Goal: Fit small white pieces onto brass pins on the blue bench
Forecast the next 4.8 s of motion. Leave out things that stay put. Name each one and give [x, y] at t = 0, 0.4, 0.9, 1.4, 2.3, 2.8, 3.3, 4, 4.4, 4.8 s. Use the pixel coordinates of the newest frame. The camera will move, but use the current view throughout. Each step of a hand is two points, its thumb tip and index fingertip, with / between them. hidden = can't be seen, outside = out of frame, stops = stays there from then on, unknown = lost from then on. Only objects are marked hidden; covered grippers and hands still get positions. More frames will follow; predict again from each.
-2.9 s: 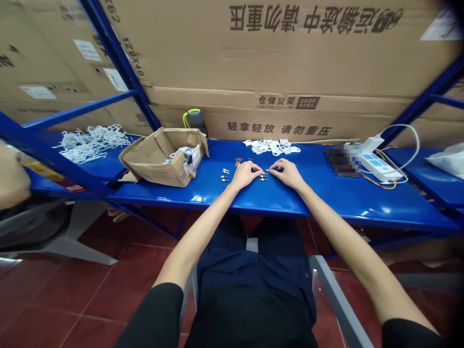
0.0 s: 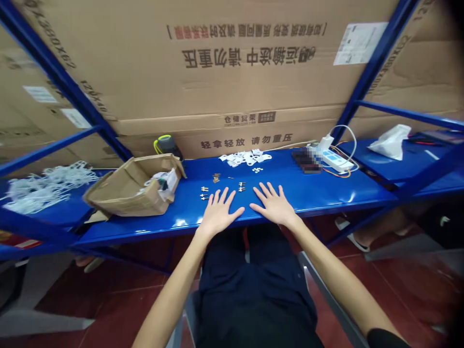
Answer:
brass pin: [231, 177] [231, 177] [231, 177] [231, 177] [245, 180] stops
left hand: [243, 209]/[235, 192] [244, 208]/[235, 192] [236, 200]/[228, 187] [214, 192]/[209, 179] [243, 178]/[242, 180] stops
right hand: [250, 206]/[254, 188] [256, 202]/[255, 193] [242, 199]/[249, 180] [210, 205]/[203, 188] [256, 172]/[254, 173] [253, 177]/[251, 179] stops

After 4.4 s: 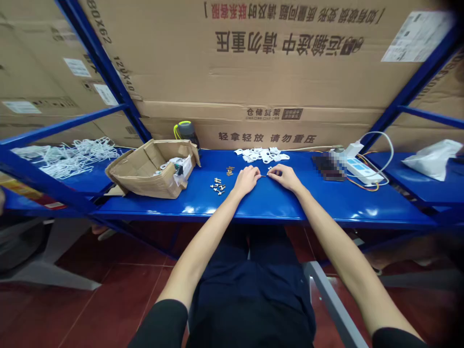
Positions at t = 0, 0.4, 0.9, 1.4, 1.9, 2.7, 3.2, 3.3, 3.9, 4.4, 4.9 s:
brass pin: [263, 176] [263, 176] [261, 174] [262, 174] [262, 173] [265, 173] [262, 172] [263, 171] [255, 184] [250, 192] [251, 191]
small white piece: hidden [267, 175] [267, 173] [265, 173] [264, 173] [265, 172] [263, 172] [264, 171] [255, 184] [249, 192] [250, 191]
left hand: [260, 175]/[259, 177] [260, 175]/[259, 177] [258, 173]/[259, 176] [258, 173]/[259, 176] [259, 172]/[260, 175] [262, 172]/[263, 174] [262, 171]/[263, 173] [263, 171]/[263, 174] [237, 165]/[238, 168] [228, 177]/[232, 175] [250, 172]/[251, 175]
right hand: [268, 174]/[267, 175] [269, 176]/[266, 176] [268, 176]/[266, 173] [267, 174]/[265, 173] [266, 175]/[264, 174] [267, 173]/[265, 172] [264, 172]/[264, 172] [264, 173]/[264, 173] [257, 184]/[257, 185] [252, 190]/[251, 190] [275, 170]/[273, 169]

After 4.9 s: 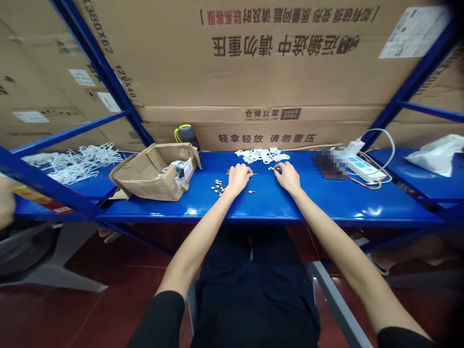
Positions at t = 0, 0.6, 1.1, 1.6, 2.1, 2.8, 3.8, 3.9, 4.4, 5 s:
right hand: [276, 171]/[274, 170] [267, 173]/[265, 174] [262, 172]/[262, 172] [262, 172]/[261, 170] [262, 171]/[266, 171] stops

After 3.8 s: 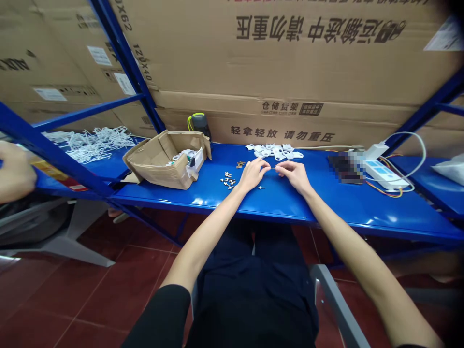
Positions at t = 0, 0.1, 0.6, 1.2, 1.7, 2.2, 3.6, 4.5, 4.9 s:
brass pin: [273, 168] [273, 168] [272, 168] [273, 168] [274, 169] [273, 168] [263, 184] stops
small white piece: [276, 168] [276, 168] [274, 168] [274, 169] [275, 169] [273, 168] [262, 184] stops
left hand: [270, 167]/[270, 170] [270, 167]/[270, 170] [269, 167]/[270, 169] [270, 167]/[271, 169] [272, 168]/[272, 171] [272, 168]/[272, 171] [236, 164]/[237, 167] [239, 168]/[238, 169] [249, 169]/[246, 170]
right hand: [275, 168]/[276, 168] [275, 168]/[275, 168] [273, 170]/[276, 168] [274, 169]/[278, 169] [275, 167]/[278, 168] [273, 168]/[278, 168] [264, 184]/[264, 186] [274, 170]/[271, 171] [290, 166]/[285, 163]

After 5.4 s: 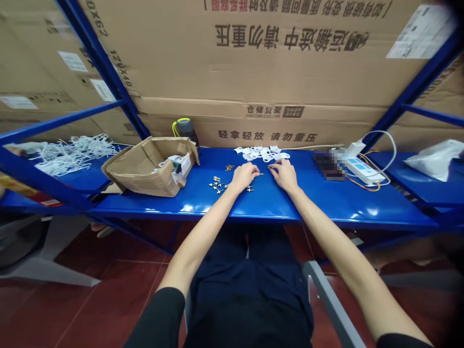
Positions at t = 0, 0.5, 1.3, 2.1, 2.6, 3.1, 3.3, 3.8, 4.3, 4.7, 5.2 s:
left hand: [259, 174]/[259, 173] [258, 172]/[257, 174] [261, 168]/[261, 169] stops

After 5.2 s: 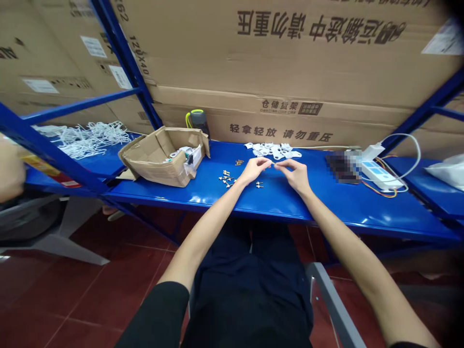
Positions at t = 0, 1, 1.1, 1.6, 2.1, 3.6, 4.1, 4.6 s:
brass pin: [273, 163] [275, 167] [275, 166] [275, 164] [274, 165] [262, 177] [258, 180] [258, 180]
small white piece: [274, 164] [275, 166] [275, 165] [275, 164] [275, 165] [262, 177] [257, 180] [258, 180]
left hand: [272, 162]/[272, 164] [276, 171]/[274, 173] [275, 170]/[274, 172] [274, 164]/[273, 167] [274, 164]/[273, 168] [249, 163]/[252, 163] [240, 162]/[243, 163] [234, 164]/[235, 166]
right hand: [276, 165]/[276, 166] [276, 164]/[274, 164] [276, 164]/[275, 164] [277, 163]/[277, 162] [276, 165]/[277, 163] [264, 177]/[262, 179] [260, 180]/[258, 182] [277, 166]/[273, 166]

